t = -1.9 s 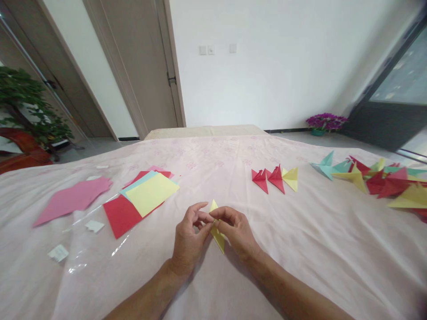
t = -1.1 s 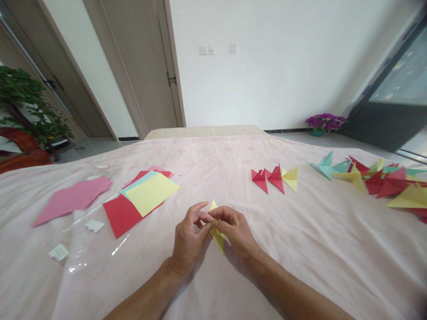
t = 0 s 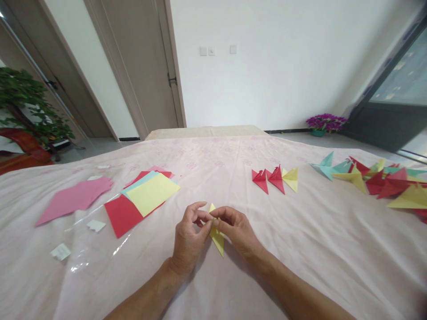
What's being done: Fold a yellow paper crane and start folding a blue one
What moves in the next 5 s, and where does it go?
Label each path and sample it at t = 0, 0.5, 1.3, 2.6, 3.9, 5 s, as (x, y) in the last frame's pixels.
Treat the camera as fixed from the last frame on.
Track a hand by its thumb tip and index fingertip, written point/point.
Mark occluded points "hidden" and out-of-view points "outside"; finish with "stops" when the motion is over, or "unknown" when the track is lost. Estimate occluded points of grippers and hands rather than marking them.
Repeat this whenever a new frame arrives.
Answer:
left hand: (210, 219)/(204, 205) (209, 219)/(203, 205) (209, 225)/(207, 205) (214, 219)/(216, 221) (217, 231)/(218, 220) (222, 243)/(215, 207)
right hand: (211, 221)/(212, 219) (214, 219)/(215, 221) (222, 224)/(217, 216) (219, 217)/(217, 217) (226, 228)/(219, 215) (228, 231)/(222, 230)

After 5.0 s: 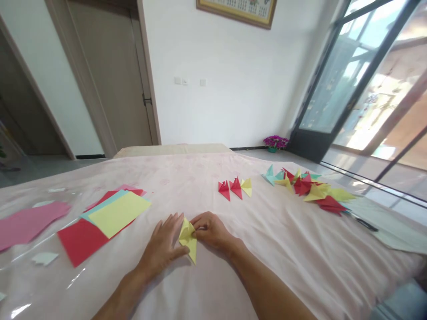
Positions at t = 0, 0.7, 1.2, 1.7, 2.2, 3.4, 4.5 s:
yellow paper crane: (188, 237) (229, 206) (245, 202) (228, 198) (212, 195) (214, 190) (214, 190)
left hand: (189, 247)/(184, 216) (180, 232)/(182, 223) stops
right hand: (194, 235)/(189, 234) (233, 210)/(230, 207) (249, 204)/(245, 203) unknown

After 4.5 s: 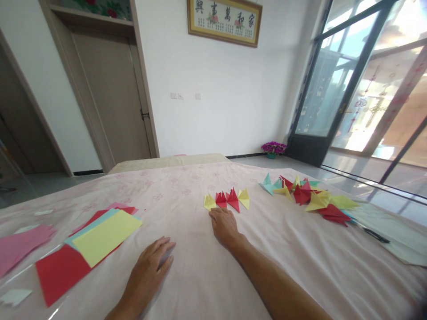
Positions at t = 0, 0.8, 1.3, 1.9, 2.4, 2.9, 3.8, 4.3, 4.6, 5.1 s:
yellow paper sheet: (106, 236) (106, 236) (106, 236) (106, 236) (106, 236) (106, 236) (106, 236) (107, 225) (111, 226) (112, 226)
left hand: (169, 256)/(175, 245) (168, 256)/(175, 245) (168, 255)/(174, 245) (169, 259)/(172, 241) (168, 262)/(167, 242) (168, 261)/(167, 241) (135, 247)/(138, 229) (117, 235)/(117, 232) (115, 236)/(117, 237) (97, 236)/(102, 235)
right hand: (213, 217)/(210, 219) (217, 222)/(208, 221) (205, 227)/(205, 219) (197, 242)/(199, 230) (198, 241)/(201, 231) (200, 239)/(200, 230) stops

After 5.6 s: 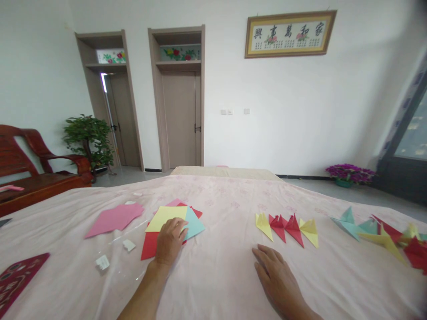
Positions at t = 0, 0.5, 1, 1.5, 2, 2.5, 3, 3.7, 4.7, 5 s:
yellow paper sheet: (167, 218) (163, 219) (163, 219) (163, 219) (163, 219) (163, 219) (163, 219) (163, 220) (160, 224) (160, 224)
left hand: (185, 229)/(187, 225) (190, 234)/(191, 234) (186, 234)/(187, 235) (188, 234)/(188, 236) (186, 234)/(184, 230) (186, 233)/(183, 232) (188, 233)/(184, 225) (184, 226)/(184, 232) (191, 233)/(188, 225) (189, 230)/(187, 227)

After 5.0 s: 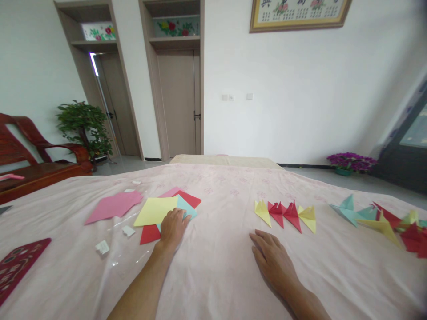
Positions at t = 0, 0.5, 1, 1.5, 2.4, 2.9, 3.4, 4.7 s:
light blue paper sheet: (187, 209) (187, 208) (189, 205) (233, 245) (232, 249) stops
left hand: (188, 216)/(187, 214) (188, 218)/(186, 216) (188, 213)/(189, 216) (229, 266)/(232, 262) (219, 252)/(221, 247) (220, 248)/(224, 241) (217, 244)/(222, 238) (208, 251)/(221, 239)
right hand: (256, 247)/(251, 235) (257, 246)/(251, 235) (257, 247)/(250, 236) (254, 263)/(238, 255) (248, 250)/(239, 233) (247, 251)/(236, 245) (247, 250)/(236, 243) (244, 248)/(235, 241)

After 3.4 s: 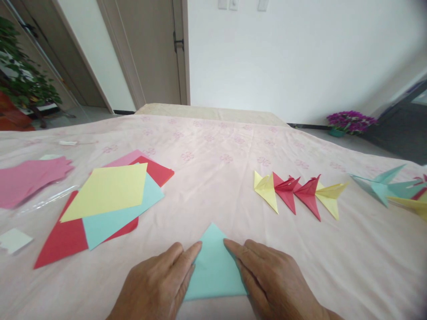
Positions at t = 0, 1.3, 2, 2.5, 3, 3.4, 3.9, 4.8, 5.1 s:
light blue paper sheet: (214, 266) (213, 266) (210, 257) (218, 275) (240, 256) (247, 269) (249, 279) outside outside
left hand: (188, 265)/(200, 245) (170, 274)/(199, 247) outside/(213, 281) outside/(183, 291) outside/(148, 298) outside/(220, 306) outside/(212, 299) outside outside
right hand: (243, 263)/(224, 246) (238, 259)/(223, 244) (240, 292)/(225, 285) outside/(257, 289) outside/(285, 276) outside/(289, 280) (305, 311)/(286, 267) unknown

